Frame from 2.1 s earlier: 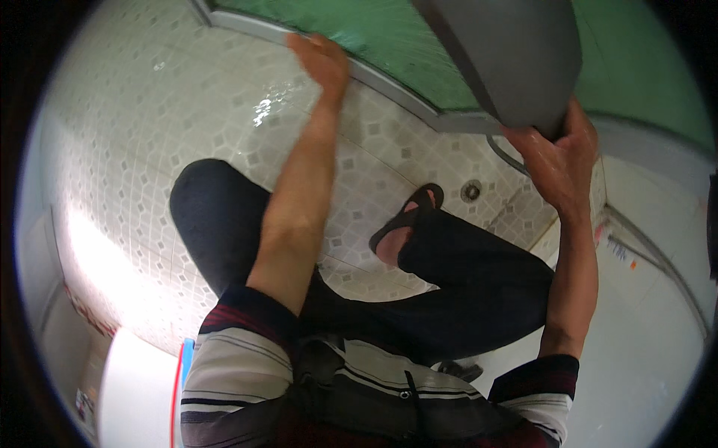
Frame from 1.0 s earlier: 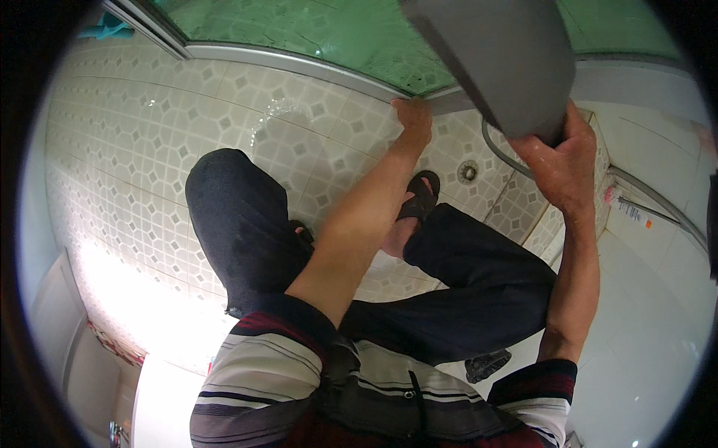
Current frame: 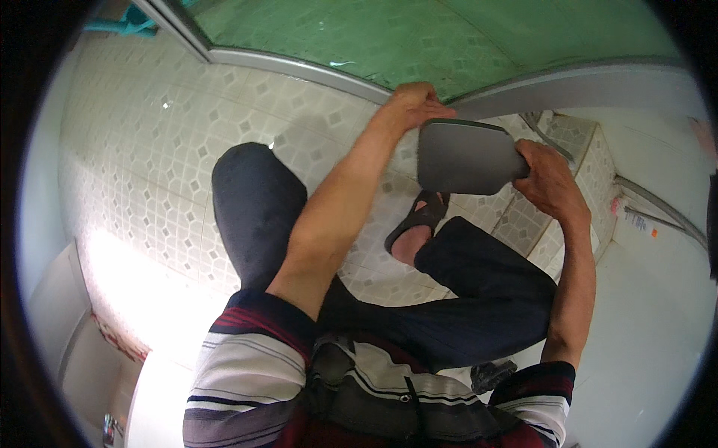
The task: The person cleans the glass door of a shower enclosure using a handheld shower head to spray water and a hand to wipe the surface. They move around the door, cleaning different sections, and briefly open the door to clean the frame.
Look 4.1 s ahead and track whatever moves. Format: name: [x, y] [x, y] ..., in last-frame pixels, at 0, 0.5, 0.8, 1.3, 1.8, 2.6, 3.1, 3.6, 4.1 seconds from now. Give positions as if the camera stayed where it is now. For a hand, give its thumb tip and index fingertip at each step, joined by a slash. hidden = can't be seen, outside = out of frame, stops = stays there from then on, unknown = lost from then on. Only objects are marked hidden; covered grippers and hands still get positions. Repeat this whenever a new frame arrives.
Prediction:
gray handheld shower head: [466, 157] [441, 158] [456, 139] [526, 30] [609, 19] hidden hidden hidden hidden
left hand: [433, 87]/[442, 93] [436, 101]/[428, 103] [470, 47]/[451, 39] outside unknown
right hand: [520, 180]/[519, 157] [511, 177]/[509, 159] [523, 169]/[527, 148] [523, 122]/[538, 85] [543, 105]/[572, 83] [580, 87]/[602, 74] [576, 83]/[598, 71] [565, 86]/[601, 67] [612, 108]/[644, 102]

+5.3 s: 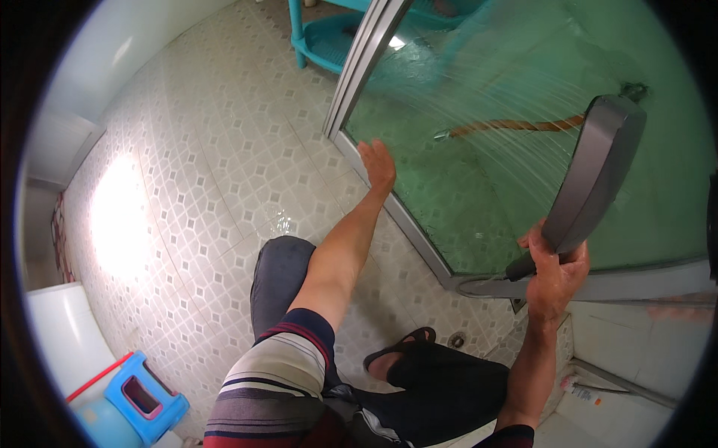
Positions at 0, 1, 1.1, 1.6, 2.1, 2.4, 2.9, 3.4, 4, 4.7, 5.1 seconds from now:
gray handheld shower head: [597, 170] [528, 267] [526, 273] [576, 272] [646, 298] [696, 277] [661, 375] hidden hidden hidden hidden
left hand: [382, 139]/[372, 137] [440, 227]/[419, 219] [460, 235]/[436, 221] [629, 148]/[629, 91] [642, 232]/[676, 228] unknown
right hand: [540, 233]/[544, 224] [513, 313]/[527, 291] [513, 318]/[531, 295] [542, 317]/[565, 300] [606, 324]/[624, 317] [663, 320]/[679, 306] [639, 388]/[641, 378] unknown

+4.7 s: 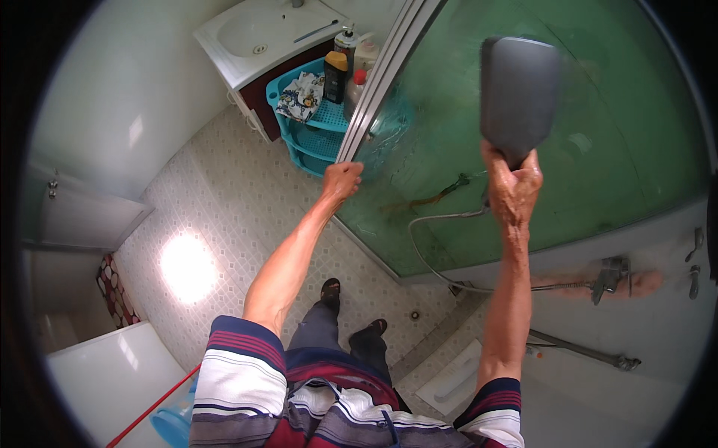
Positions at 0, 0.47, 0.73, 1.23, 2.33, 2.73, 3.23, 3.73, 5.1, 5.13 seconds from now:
gray handheld shower head: [519, 95] [427, 125] [411, 133] [449, 157] [540, 276] [532, 312] [519, 345] [424, 390] [413, 396] [413, 396]
left hand: [361, 164]/[361, 174] [321, 195]/[325, 201] [320, 197]/[323, 203] [361, 164]/[362, 171] [625, 251]/[616, 236] [620, 277]/[617, 245] [616, 260]/[617, 228] [499, 302]/[508, 294] [394, 311]/[392, 305] [395, 311]/[393, 305]
right hand: [489, 146]/[504, 137] [420, 171]/[436, 164] [407, 177]/[420, 172] [437, 198]/[456, 200] [518, 299]/[525, 300] [513, 323]/[523, 319] [508, 342]/[501, 343] [426, 378]/[416, 377] [410, 379]/[396, 377] [410, 379]/[395, 377]

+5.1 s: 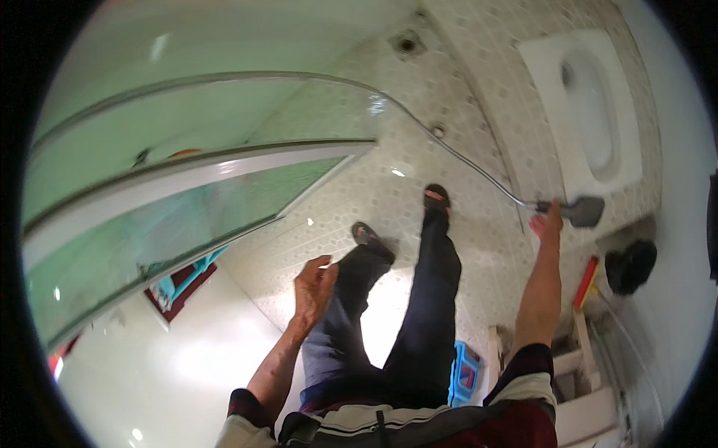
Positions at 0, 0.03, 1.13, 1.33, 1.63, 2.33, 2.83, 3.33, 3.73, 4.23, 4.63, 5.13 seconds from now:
green glass door with metal frame: [140, 241] [140, 241] [140, 241] [140, 241] [59, 178] [64, 173] [65, 198] [70, 201] [74, 216] [111, 251] [123, 284] [138, 306]
left hand: [332, 268]/[328, 259] [331, 267]/[328, 259] [113, 327]/[118, 319] [82, 330]/[86, 322] [69, 325]/[75, 310] [72, 327]/[77, 310] [96, 361]/[97, 343] [110, 364]/[112, 349] [105, 378]/[100, 359] [107, 400]/[101, 380] [140, 437]/[132, 416] outside/[161, 438]

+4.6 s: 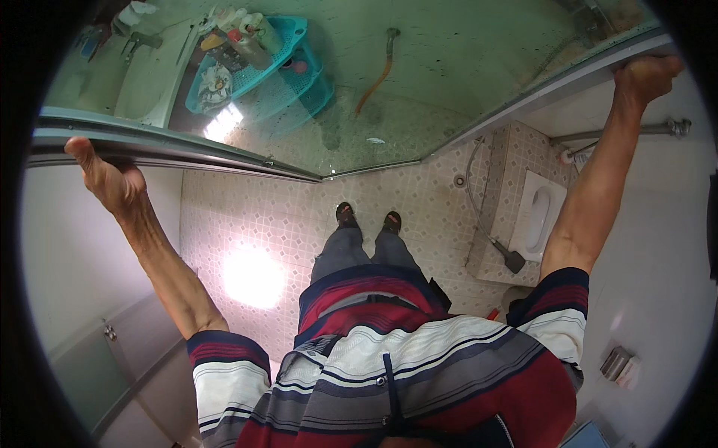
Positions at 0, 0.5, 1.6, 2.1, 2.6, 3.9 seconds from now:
green glass door with metal frame: [353, 56] [323, 85] outside [341, 2] outside [275, 12]
left hand: [69, 149]/[93, 116] [84, 249]/[97, 201] [154, 209]/[157, 193] [143, 209]/[146, 204] [152, 191]/[156, 185] [156, 199]/[157, 189]

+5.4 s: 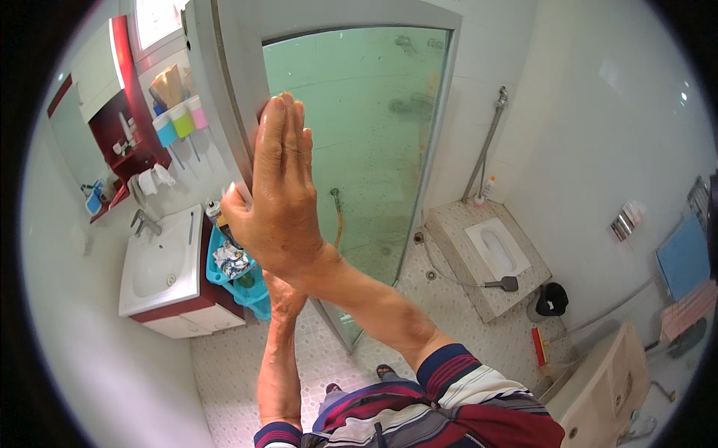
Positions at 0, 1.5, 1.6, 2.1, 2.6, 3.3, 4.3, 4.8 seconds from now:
green glass door with metal frame: [353, 168] [379, 142] [389, 149] [434, 163] [464, 152] [512, 176] [515, 140] [510, 142]
left hand: [312, 252]/[298, 236] [364, 299]/[361, 255] [364, 295]/[368, 253] [375, 221]/[378, 215] [387, 160]/[389, 162] [408, 110]/[409, 118] [407, 90]/[413, 94] [398, 92]/[404, 95]
right hand: [249, 184]/[281, 103] [362, 215]/[428, 188] [384, 223]/[476, 199] [410, 272]/[496, 261] [486, 235]/[548, 221] [579, 276]/[609, 266] [569, 156]/[581, 162] [592, 174]/[592, 185]

